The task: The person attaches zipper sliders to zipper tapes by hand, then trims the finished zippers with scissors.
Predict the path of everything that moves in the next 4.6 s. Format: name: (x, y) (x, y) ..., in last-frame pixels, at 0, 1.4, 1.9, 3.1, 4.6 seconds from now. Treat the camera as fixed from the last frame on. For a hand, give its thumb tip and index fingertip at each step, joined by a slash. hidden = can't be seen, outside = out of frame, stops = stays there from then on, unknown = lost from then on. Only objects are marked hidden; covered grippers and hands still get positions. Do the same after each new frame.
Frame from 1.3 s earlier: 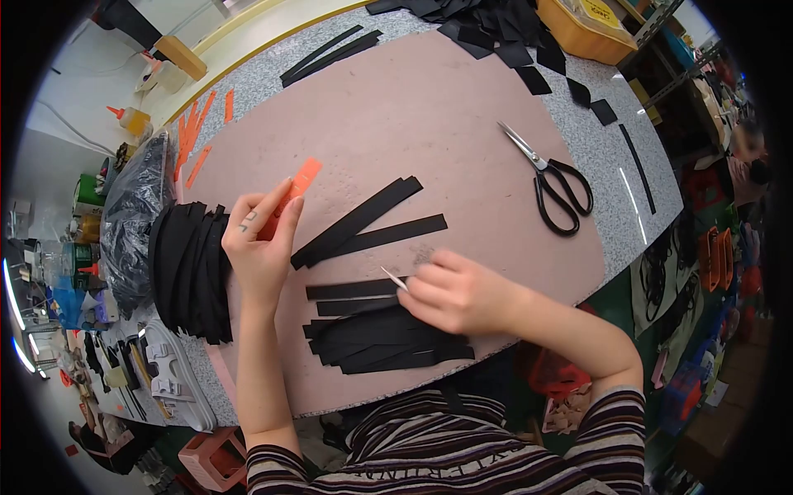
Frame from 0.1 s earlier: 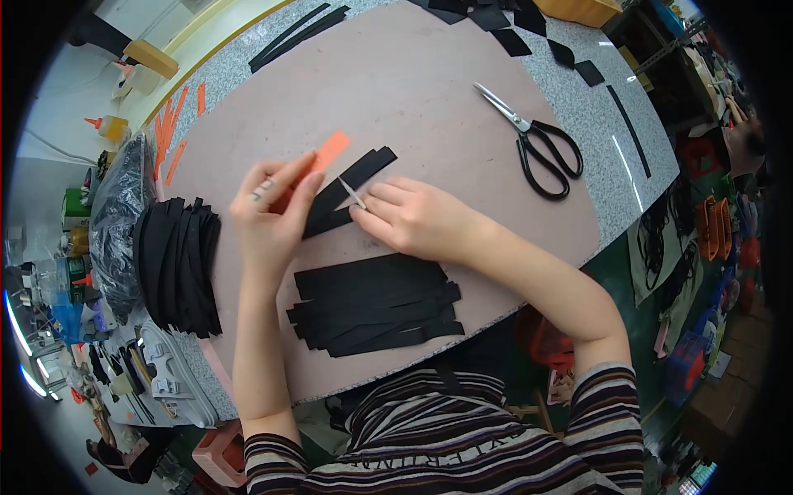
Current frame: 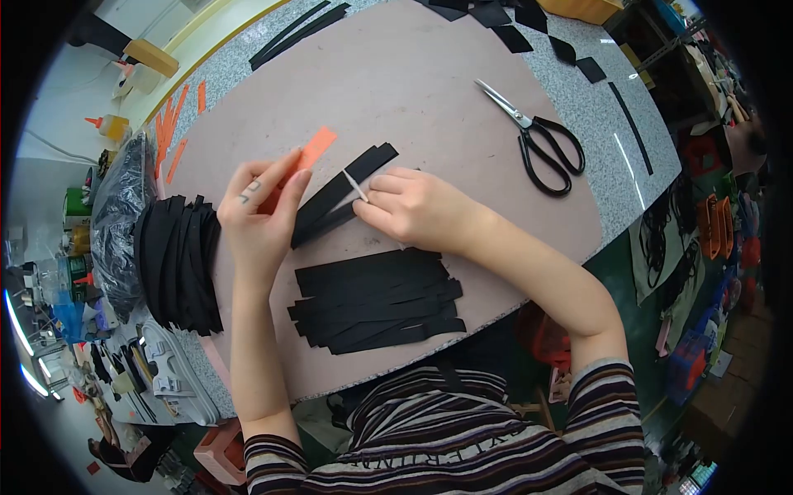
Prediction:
orange template strip: (301, 163) (305, 270) (266, 205) (375, 198) (365, 199)
thin white marking pen: (358, 189) (442, 257) (360, 251) (416, 176) (403, 160)
black webbing strip: (337, 218) hidden (332, 284) (362, 283) (362, 283)
black webbing strip: (341, 189) (341, 189) (341, 189) (270, 234) (380, 203)
left hand: (298, 173)/(292, 148) (401, 270)/(411, 248) (268, 217)/(259, 192) (370, 208)/(375, 190) (357, 207)/(362, 185)
right hand: (383, 223)/(364, 209) (414, 258)/(421, 257) (388, 288)/(369, 270) (388, 184)/(398, 188) (380, 167)/(392, 176)

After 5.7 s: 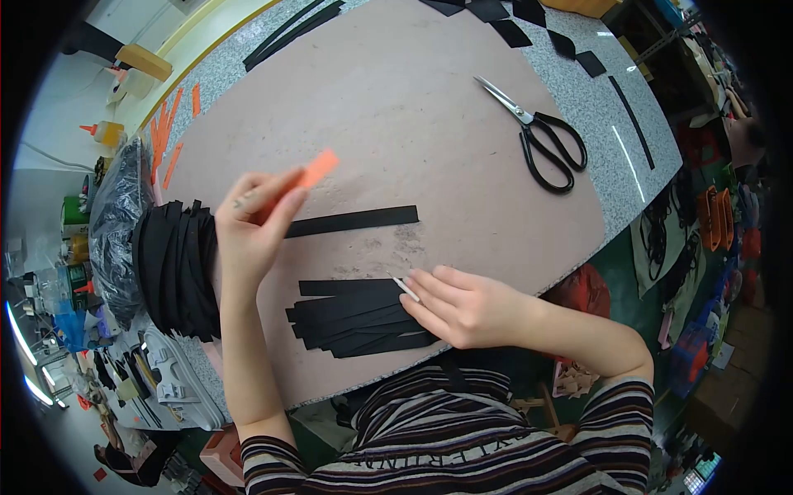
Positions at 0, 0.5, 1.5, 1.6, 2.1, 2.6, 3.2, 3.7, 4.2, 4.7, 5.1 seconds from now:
orange template strip: (304, 181) (386, 217) (257, 165) (266, 166) (271, 167) (258, 166) (273, 173) (296, 216) (404, 229) (407, 229) (374, 199)
thin white marking pen: (409, 292) (440, 195) (369, 308) (349, 234) hidden hidden (448, 148) (393, 229) (501, 197) (451, 213) (442, 229)
black webbing strip: (352, 220) (277, 231) (347, 288) (361, 288) (361, 288) (361, 288) (361, 288) (361, 288) hidden hidden hidden
black webbing strip: (292, 36) (292, 36) (292, 36) (292, 36) (263, 43) (252, 32) (353, 231) (348, 252) (434, 221) (300, 284) (383, 239)
black webbing strip: (291, 31) (291, 31) (291, 31) (291, 31) (291, 31) (291, 31) (291, 31) (354, 192) (349, 211) stops
black webbing strip: (280, 28) (280, 28) (280, 28) (280, 28) (280, 28) (280, 28) (280, 28) (350, 176) stops
left hand: (299, 193)/(295, 168) (377, 228)/(386, 208) (255, 170)/(249, 155) (266, 170)/(260, 157) (268, 172)/(261, 156) (255, 171)/(248, 156) (279, 186)/(265, 156) (296, 225)/(284, 210) (398, 243)/(406, 214) (401, 240)/(406, 219) (371, 218)/(370, 190)
right hand: (434, 308)/(411, 292) (410, 200)/(417, 203) (398, 323)/(384, 309) (372, 259)/(361, 245) (283, 45)/(285, 39) (277, 31)/(275, 29) (423, 178)/(426, 143) (418, 247)/(399, 236) (489, 194)/(479, 188) (424, 220)/(433, 222) (426, 235)/(421, 219)

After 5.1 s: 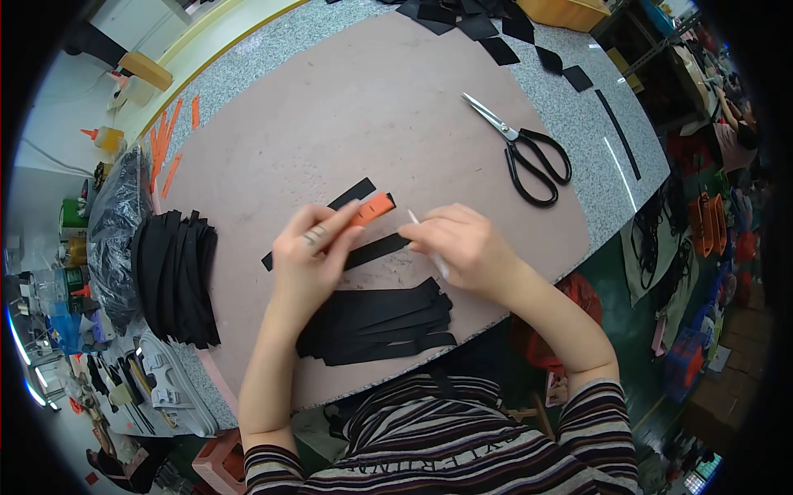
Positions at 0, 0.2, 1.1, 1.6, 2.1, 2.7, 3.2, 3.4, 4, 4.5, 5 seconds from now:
orange template strip: (364, 214) (351, 207) (275, 250) (326, 201) (351, 199) (270, 172) (259, 189) stops
thin white marking pen: (428, 243) (403, 233) (389, 198) (394, 244) (369, 166) (403, 137) (428, 114) stops
stack of black strips: (377, 324) (377, 324) (377, 324) (377, 324) (377, 324) (377, 324) (377, 324) (377, 324) (378, 321) (384, 336) (323, 280)
black webbing strip: (372, 251) (360, 259) (342, 261) (342, 261) (342, 261) (342, 261) (347, 275) (371, 271) hidden hidden hidden
black webbing strip: (390, 200) (390, 200) (266, 263) (343, 274) (345, 272) (345, 272) (351, 275) (372, 267) hidden hidden hidden
black webbing strip: (347, 198) (347, 198) (347, 198) (347, 198) (261, 261) (318, 223) (349, 264) (371, 259) hidden hidden hidden
left hand: (361, 232)/(361, 206) (345, 217)/(348, 191) (357, 222)/(361, 204) (320, 208)/(317, 185) (344, 209)/(345, 190) (274, 180)/(263, 158) (338, 289)/(331, 256) (346, 283)/(335, 259) (367, 359)/(355, 294) (356, 367)/(342, 333) (274, 339)/(258, 307)
right hand: (413, 248)/(408, 233) (416, 257)/(399, 236) (370, 204)/(378, 207) (416, 261)/(396, 246) (346, 179)/(360, 182) (389, 130)/(408, 128) (409, 268)/(391, 252) (398, 266)/(399, 240) (410, 362)/(386, 301) (403, 351)/(389, 321) (347, 291)/(313, 229)

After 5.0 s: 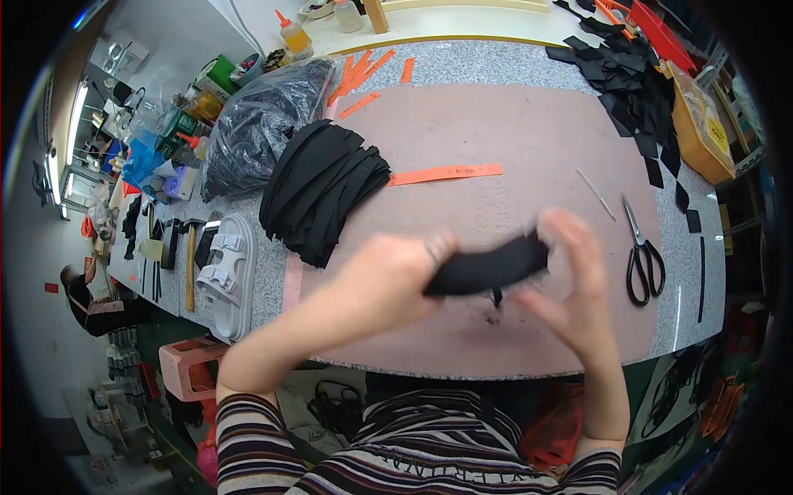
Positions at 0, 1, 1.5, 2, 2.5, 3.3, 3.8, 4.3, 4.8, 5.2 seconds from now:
pink plastic basket: hidden (638, 328) (638, 328) (638, 328) (637, 356) (704, 231) (690, 193) (659, 199) (670, 205) (677, 210)
left hand: (435, 290)/(450, 256) (543, 309)/(568, 237) (609, 384)/(631, 359) (596, 384)/(612, 367) (611, 383)/(629, 366) (576, 406)/(598, 392) (406, 404)/(396, 390) (414, 446)/(418, 448) (412, 420)/(416, 421) (400, 425)/(405, 425)
right hand: (525, 284)/(546, 226) (620, 387)/(631, 386) (589, 360)/(590, 360) (607, 325)/(607, 339) (645, 370)/(648, 361) (692, 334)/(695, 313) (652, 266)/(657, 247) (569, 314)/(577, 297) (498, 334)/(489, 313) (463, 352)/(462, 323)

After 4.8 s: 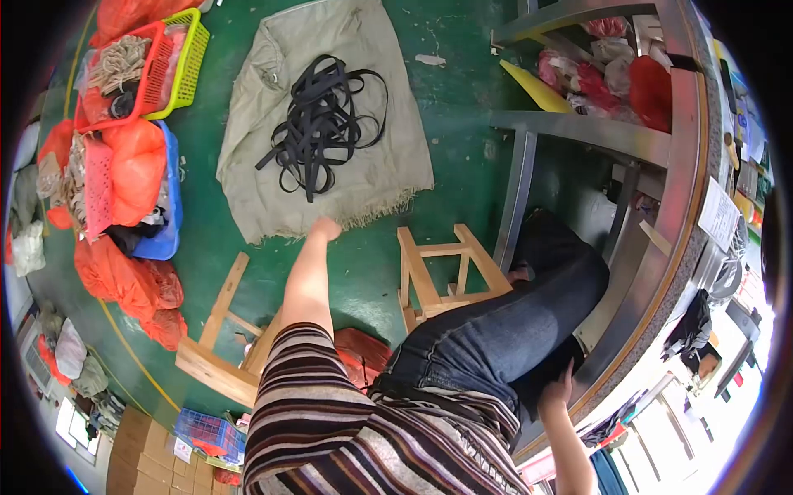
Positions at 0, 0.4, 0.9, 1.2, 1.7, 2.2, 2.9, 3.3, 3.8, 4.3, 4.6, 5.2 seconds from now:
orange template strip: (640, 377) (640, 377) (640, 377) (640, 377) (643, 370) (576, 417) stops
black-handled scissors: (560, 449) (560, 449) (560, 449) (560, 449) (560, 449) (560, 449) (564, 438) (552, 452) (564, 459) (563, 448) (567, 437) (571, 437)
long tangled black webbing: (322, 126) (322, 126) (333, 121) (466, 214) (564, 383) (594, 449) (583, 433) (599, 468) (579, 454) (599, 426) (602, 425) (609, 422)
left hand: (335, 227)/(331, 228) (315, 205)/(314, 208) (330, 220)/(328, 220) (501, 283)/(528, 285) unknown
right hand: (544, 394)/(551, 378) (535, 374)/(548, 360) (523, 396)/(533, 383) (522, 388)/(527, 387) (636, 378)/(643, 376) (582, 445)/(593, 443) (567, 462)/(567, 454) (556, 471)/(557, 460) (573, 462)/(572, 456) (569, 447)/(566, 451) (566, 440)/(567, 444) (565, 439)/(568, 441)

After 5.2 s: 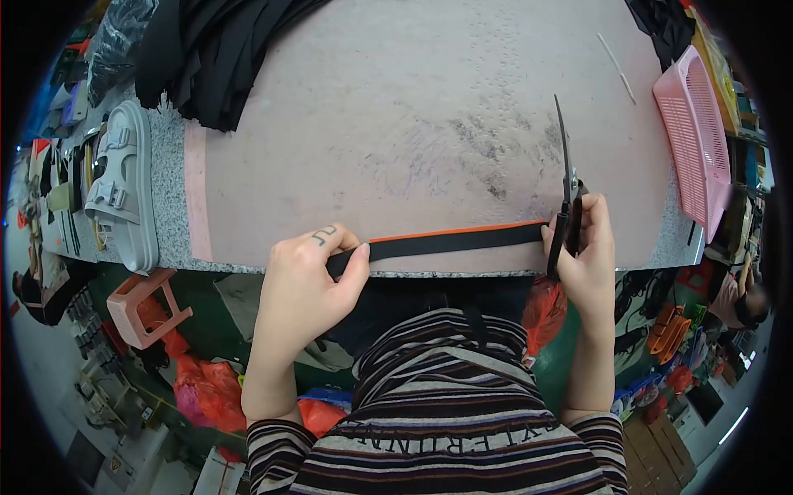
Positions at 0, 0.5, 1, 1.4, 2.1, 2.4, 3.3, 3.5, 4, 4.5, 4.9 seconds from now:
orange template strip: (458, 230) (458, 230) (458, 230) (458, 230) (462, 202) (405, 122) (415, 119) (421, 112) (318, 211) (291, 142) (291, 142)
thin white marking pen: (617, 68) (617, 68) (617, 68) (617, 68) (609, 44) (593, 40) (495, 65) (459, 77) (453, 79) (491, 29) (491, 29)
black-handled scissors: (570, 192) (602, 197) (374, 300) (392, 290) (619, 154) stops
pink plastic basket: (694, 140) (694, 140) (694, 140) (694, 140) (694, 140) (694, 140) (694, 140) (694, 140) (694, 140) (694, 140) (710, 94)
long tangled black webbing: (390, 249) (376, 251) (311, 257) (316, 263) (324, 352) hidden hidden hidden hidden hidden hidden
black webbing strip: hidden hidden hidden (380, 155) (380, 155) (314, 219) (315, 225) (314, 227) (314, 227) (404, 136) hidden
left hand: (361, 250)/(348, 250) (349, 248)/(344, 252) (306, 247)/(312, 248) (311, 259)/(317, 266) (478, 222)/(478, 197) (422, 128)/(412, 105) (429, 123)/(426, 97) (430, 121)/(427, 99) (428, 120)/(424, 102) (390, 154)/(373, 145) outside
right hand: (549, 228)/(566, 214) (566, 225)/(586, 212) (379, 328)/(415, 334) (391, 328)/(423, 328) (623, 71)/(618, 61) (586, 60)/(589, 59) (486, 67)/(479, 73) (451, 83)/(450, 86) (446, 88)/(457, 93) (642, 65)/(676, 40) (688, 126)/(688, 112)

